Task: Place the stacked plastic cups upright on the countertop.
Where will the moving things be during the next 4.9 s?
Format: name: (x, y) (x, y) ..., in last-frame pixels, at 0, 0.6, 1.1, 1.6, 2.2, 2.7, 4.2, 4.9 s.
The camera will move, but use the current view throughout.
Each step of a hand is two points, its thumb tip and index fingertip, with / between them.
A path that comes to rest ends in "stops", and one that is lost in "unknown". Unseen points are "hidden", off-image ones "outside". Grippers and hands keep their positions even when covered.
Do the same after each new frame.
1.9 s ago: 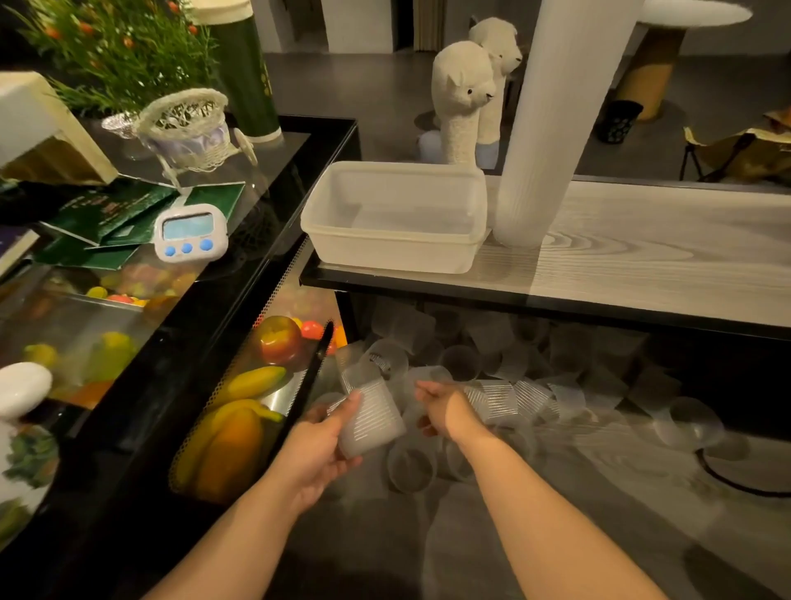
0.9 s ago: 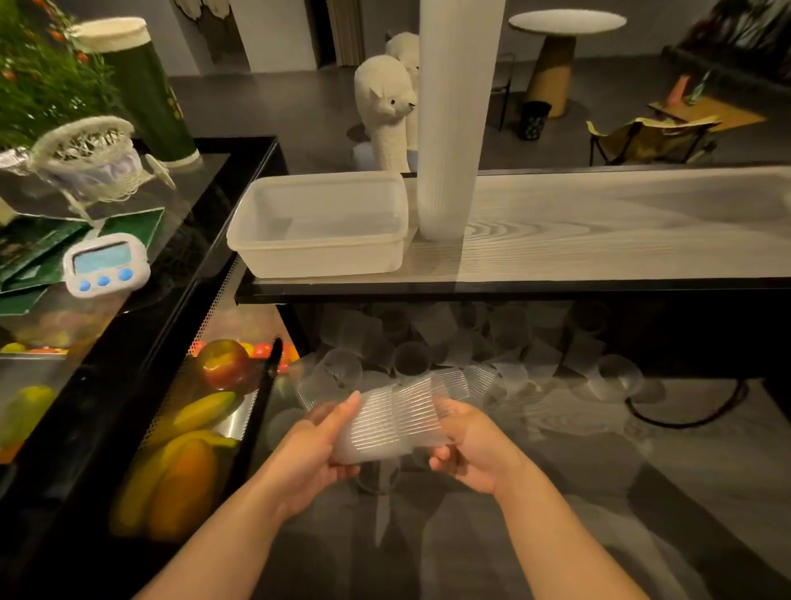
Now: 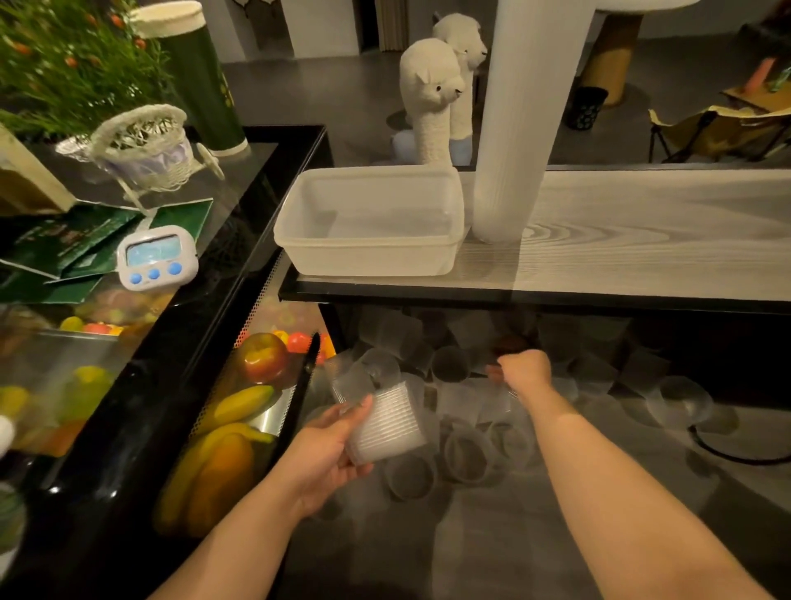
stack of ribbed plastic cups: (386, 423) (420, 428) (385, 420) (402, 425) (438, 425) (431, 427) (470, 432) (464, 438)
clear ribbed plastic cup: (501, 377) (467, 432) hidden hidden hidden hidden hidden hidden
clear ribbed plastic cup: hidden (497, 400) (460, 387) (468, 397) hidden hidden hidden hidden
clear ribbed plastic cup: hidden (536, 400) (536, 400) (536, 400) (544, 400) (552, 391) hidden hidden
clear ribbed plastic cup: hidden hidden hidden hidden hidden hidden (548, 421) (520, 431)
left hand: (373, 400)/(374, 403) (409, 412)/(403, 411) (370, 407)/(364, 404) (384, 403)/(380, 412) (418, 405)/(414, 411) (412, 404)/(408, 412) (445, 415)/(440, 413) (442, 420)/(438, 424)
right hand: (501, 362)/(499, 363) (464, 425)/(454, 394) (454, 363)/(457, 353) (470, 398)/(457, 390) (528, 398)/(526, 394) (561, 397)/(574, 377) (545, 436)/(525, 418) (502, 439)/(489, 433)

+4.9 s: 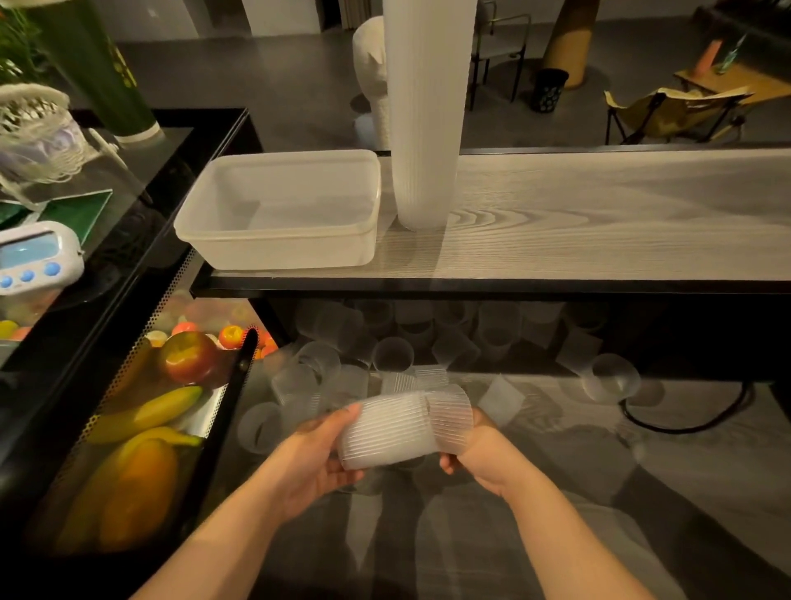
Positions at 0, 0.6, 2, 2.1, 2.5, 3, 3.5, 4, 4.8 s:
stack of ribbed plastic cups: (388, 429) (402, 428) (358, 412) (356, 418) (338, 429) (344, 453) (340, 435) (309, 450) (309, 473)
clear ribbed plastic cup: (501, 401) (493, 401) (312, 472) hidden hidden hidden hidden hidden hidden
clear ribbed plastic cup: hidden hidden hidden hidden (457, 433) (415, 441) (378, 411) hidden hidden
clear ribbed plastic cup: hidden (429, 385) (429, 385) (429, 385) (429, 385) (429, 385) (429, 385) (431, 383) (351, 459)
left hand: (361, 413)/(366, 416) (371, 410)/(373, 402) (322, 404)/(330, 416) (321, 406)/(327, 415) (302, 420)/(309, 424) (309, 439)/(309, 434) (296, 438)/(303, 438) (270, 445)/(278, 448) (263, 458)/(283, 468)
right hand: (429, 427)/(418, 422) (477, 391)/(483, 399) (404, 403)/(391, 390) (419, 395)/(389, 397) (474, 443)/(478, 431) (435, 421)/(426, 397) (405, 429)/(391, 395) (426, 387)/(438, 366) (332, 453)/(322, 452)

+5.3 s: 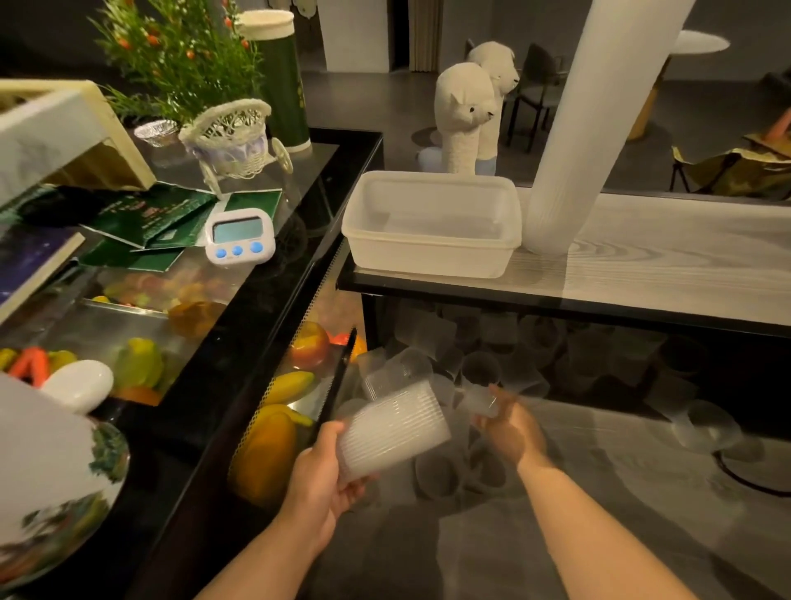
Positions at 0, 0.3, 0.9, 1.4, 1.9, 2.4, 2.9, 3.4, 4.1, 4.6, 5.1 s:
stack of ribbed plastic cups: (391, 430) (393, 437) (401, 430) (398, 458) (402, 446) (391, 431) (376, 432) (409, 440) (418, 433) (418, 427) (413, 413)
clear ribbed plastic cup: (477, 401) (496, 400) hidden hidden hidden hidden hidden hidden hidden hidden hidden
clear ribbed plastic cup: (487, 468) (487, 468) (487, 468) (509, 439) (498, 426) hidden hidden hidden hidden hidden hidden
clear ribbed plastic cup: hidden hidden hidden hidden hidden (449, 406) (457, 410) (506, 404) hidden hidden hidden
clear ribbed plastic cup: hidden hidden hidden hidden hidden (524, 380) (524, 380) (525, 384) (527, 390) (483, 392) (481, 375)
left hand: (347, 422)/(357, 429) (346, 430)/(358, 436) (353, 425)/(361, 438) (347, 443)/(360, 452) (353, 431)/(365, 445) (339, 429)/(353, 435) (324, 430)/(341, 435) (362, 427)/(372, 443) (367, 417)/(376, 434) (366, 416)/(378, 435) (361, 407)/(377, 418)
right hand: (476, 404)/(482, 403) (513, 401)/(526, 376) (502, 423)/(499, 391) (512, 452)/(511, 430) (494, 433)/(478, 423) (467, 411)/(465, 397) (464, 421)/(462, 401) (513, 408)/(494, 398) (519, 380)/(522, 376) (503, 393)/(500, 370) (506, 384)/(505, 359)

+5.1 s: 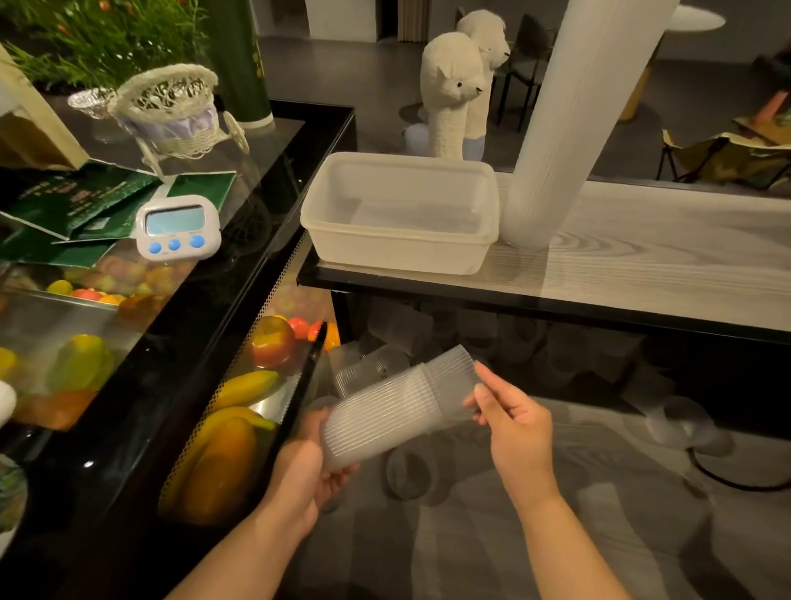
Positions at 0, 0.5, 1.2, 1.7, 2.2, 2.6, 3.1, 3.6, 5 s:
stack of ribbed plastic cups: (381, 417) (380, 411) (358, 418) (362, 411) (345, 437) (363, 439) (329, 417) (354, 430) (352, 451)
clear ribbed plastic cup: (461, 370) (461, 370) (465, 362) (404, 382) hidden hidden hidden hidden hidden
clear ribbed plastic cup: (409, 473) (409, 473) (409, 473) (409, 473) (443, 439) (429, 403) hidden hidden hidden
clear ribbed plastic cup: hidden hidden hidden hidden hidden hidden (361, 490) (440, 381) hidden
left hand: (325, 412)/(343, 422) (323, 414)/(340, 417) (302, 423)/(313, 423) (299, 412)/(311, 419) (278, 442)/(296, 454) (292, 443)/(308, 450) (257, 447)/(290, 447) (279, 448)/(301, 456) (280, 460)/(301, 471)
right hand: (479, 388)/(478, 362) (448, 392)/(430, 366) (467, 376)/(468, 388) (449, 381)/(419, 380) (459, 445)/(457, 427) (443, 415)/(418, 393) (365, 498)/(375, 468) (477, 372)/(473, 341) (470, 399)/(460, 386)

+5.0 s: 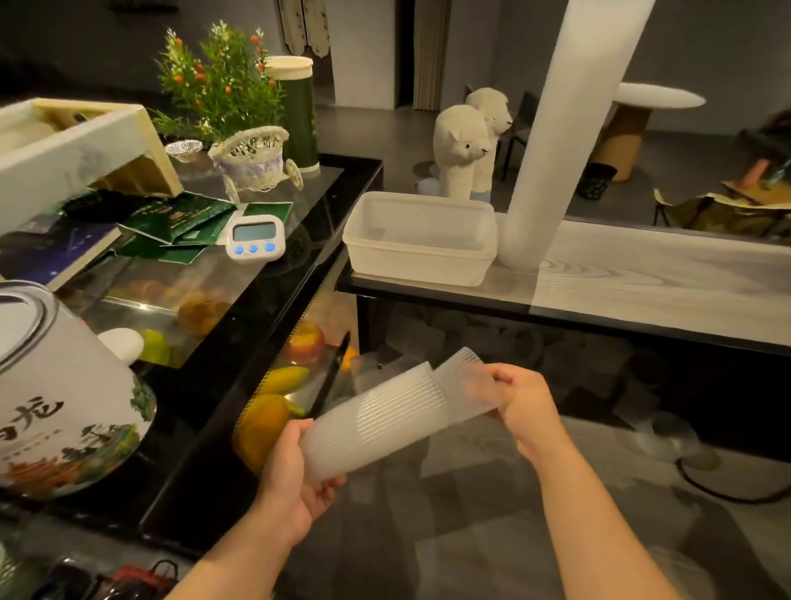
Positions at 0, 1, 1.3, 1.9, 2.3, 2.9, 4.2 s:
stack of ribbed plastic cups: (374, 423) (361, 395) (356, 396) (384, 411) (361, 421) (372, 432) (397, 415)
clear ribbed plastic cup: (466, 384) (400, 352) hidden hidden hidden hidden hidden
clear ribbed plastic cup: hidden hidden (385, 419) (427, 366) hidden hidden hidden
clear ribbed plastic cup: hidden hidden (433, 393) (474, 399) (498, 402) (508, 404) hidden
left hand: (317, 423)/(331, 439) (304, 419)/(324, 428) (304, 421)/(322, 433) (322, 427)/(335, 441) (303, 440)/(315, 458) (307, 438)/(324, 443) (335, 421)/(350, 417)
right hand: (473, 382)/(465, 372) (425, 345)/(410, 343) (385, 414)/(388, 397) (456, 365)/(445, 345) (495, 400)/(518, 381) (497, 403)/(521, 391) (491, 384)/(500, 392)

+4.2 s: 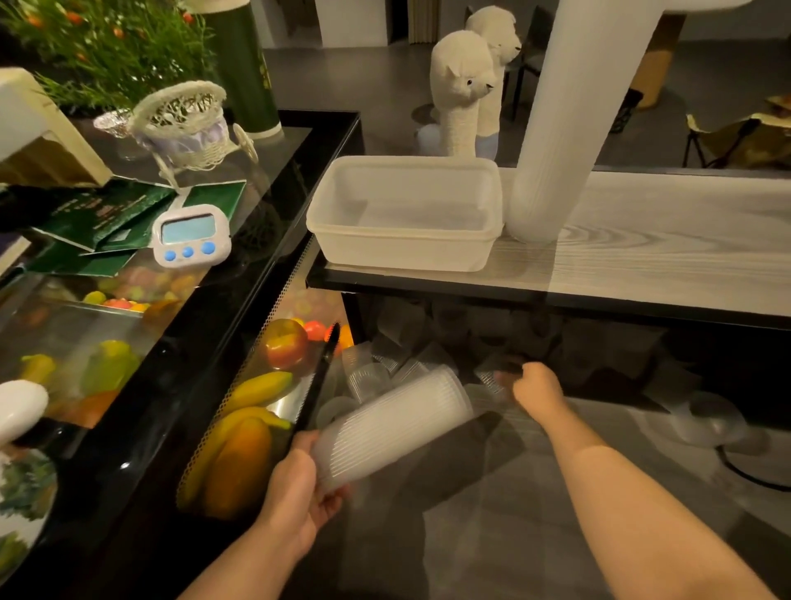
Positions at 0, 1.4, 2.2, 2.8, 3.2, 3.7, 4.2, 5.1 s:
stack of ribbed plastic cups: (392, 429) (451, 430) (448, 468) (448, 465) (431, 450) (417, 442) (403, 449) (355, 415)
clear ribbed plastic cup: hidden (651, 398) (563, 459) (527, 444) hidden hidden hidden hidden
clear ribbed plastic cup: hidden hidden hidden hidden (626, 554) (549, 404) (533, 369) hidden
left hand: (319, 442)/(336, 436) (381, 427)/(394, 444) (376, 451)/(382, 468) (371, 457)/(381, 467) (356, 455)/(364, 456) (340, 461)/(356, 464) (327, 468)/(348, 471) (297, 444)/(341, 461)
right hand: (502, 373)/(512, 380) (642, 393)/(663, 401) (586, 455)/(583, 439) (543, 443)/(530, 418) (589, 557)/(633, 507) (563, 388)/(541, 382) (551, 359)/(531, 338) (446, 345)/(434, 323)

